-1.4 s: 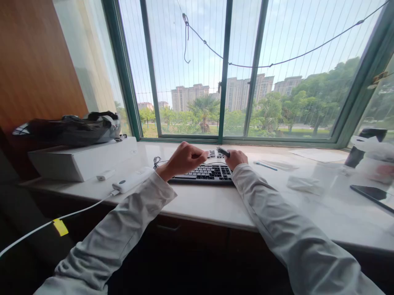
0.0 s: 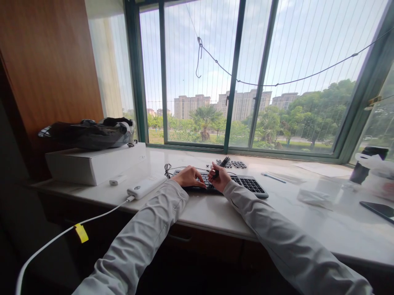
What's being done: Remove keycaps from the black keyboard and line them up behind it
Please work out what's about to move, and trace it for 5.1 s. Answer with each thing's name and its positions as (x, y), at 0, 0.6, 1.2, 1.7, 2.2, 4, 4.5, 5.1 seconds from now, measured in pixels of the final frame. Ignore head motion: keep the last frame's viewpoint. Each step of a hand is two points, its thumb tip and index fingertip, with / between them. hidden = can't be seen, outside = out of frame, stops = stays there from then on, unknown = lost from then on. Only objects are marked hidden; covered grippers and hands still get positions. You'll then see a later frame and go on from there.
black keycap puller tool: (222, 166) (220, 167) (218, 166) (218, 166) (219, 167) (214, 164) (218, 163) (225, 163)
right hand: (211, 160)/(214, 169) (210, 162)/(213, 169) (208, 163)/(210, 169) (208, 163)/(209, 169) (208, 162)/(211, 168) (203, 162)/(206, 171) unknown

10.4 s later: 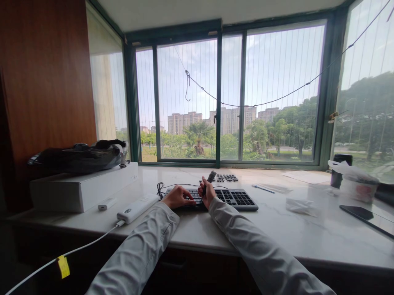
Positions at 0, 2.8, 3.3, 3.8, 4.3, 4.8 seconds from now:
left hand: (197, 203)/(193, 201) (197, 204)/(193, 201) (195, 206)/(194, 202) (191, 204)/(194, 202) (192, 204)/(191, 202) (188, 203)/(190, 203)

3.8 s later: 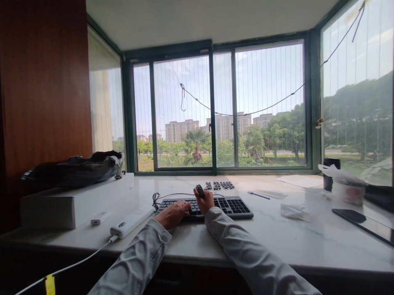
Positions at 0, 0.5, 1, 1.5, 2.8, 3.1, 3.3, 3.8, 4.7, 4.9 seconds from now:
black keycap puller tool: (201, 192) (201, 191) (199, 193) (194, 198) (192, 208) (192, 208) (192, 208) (192, 209) (194, 205) (193, 204)
left hand: (187, 214)/(190, 212) (187, 215)/(187, 212) (184, 213)/(186, 213) (184, 214)/(185, 213) (183, 214)/(182, 215) (183, 214)/(181, 214) (184, 214)/(182, 212) (183, 213)/(183, 211) (180, 208)/(181, 208) (180, 208)/(181, 207)
right hand: (194, 189)/(199, 201) (195, 189)/(198, 200) (193, 191)/(197, 202) (191, 199)/(193, 205) (191, 215)/(194, 207) unknown

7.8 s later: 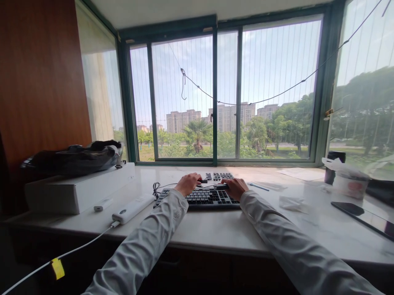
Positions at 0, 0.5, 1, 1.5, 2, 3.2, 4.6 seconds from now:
black keycap puller tool: (222, 187) (229, 183) (230, 184) (230, 183) (230, 183) (230, 184) (226, 186)
long black keycap: (203, 181) (211, 182) (203, 184) (202, 184) (201, 183) (200, 180) hidden
left hand: (201, 183)/(202, 181) (208, 183)/(209, 182) (205, 185)/(206, 183) (204, 184)/(205, 183) (203, 184)/(204, 182) (199, 181)/(200, 180) (191, 181)/(190, 180)
right hand: (225, 188)/(221, 186) (230, 184)/(229, 185) (230, 187)/(231, 190) stops

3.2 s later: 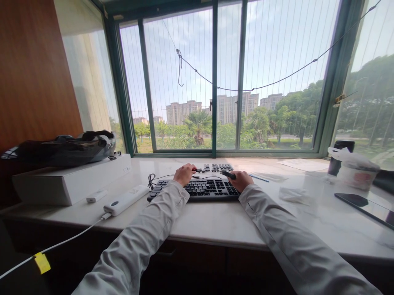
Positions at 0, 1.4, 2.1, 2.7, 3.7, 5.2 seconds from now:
long black keycap: (196, 170) hidden hidden hidden (184, 172) (184, 172)
left hand: (195, 172)/(197, 171) (188, 173)/(187, 171) (189, 170)/(190, 169) (210, 174)/(206, 172) (210, 182)/(205, 182) (206, 183)/(201, 184)

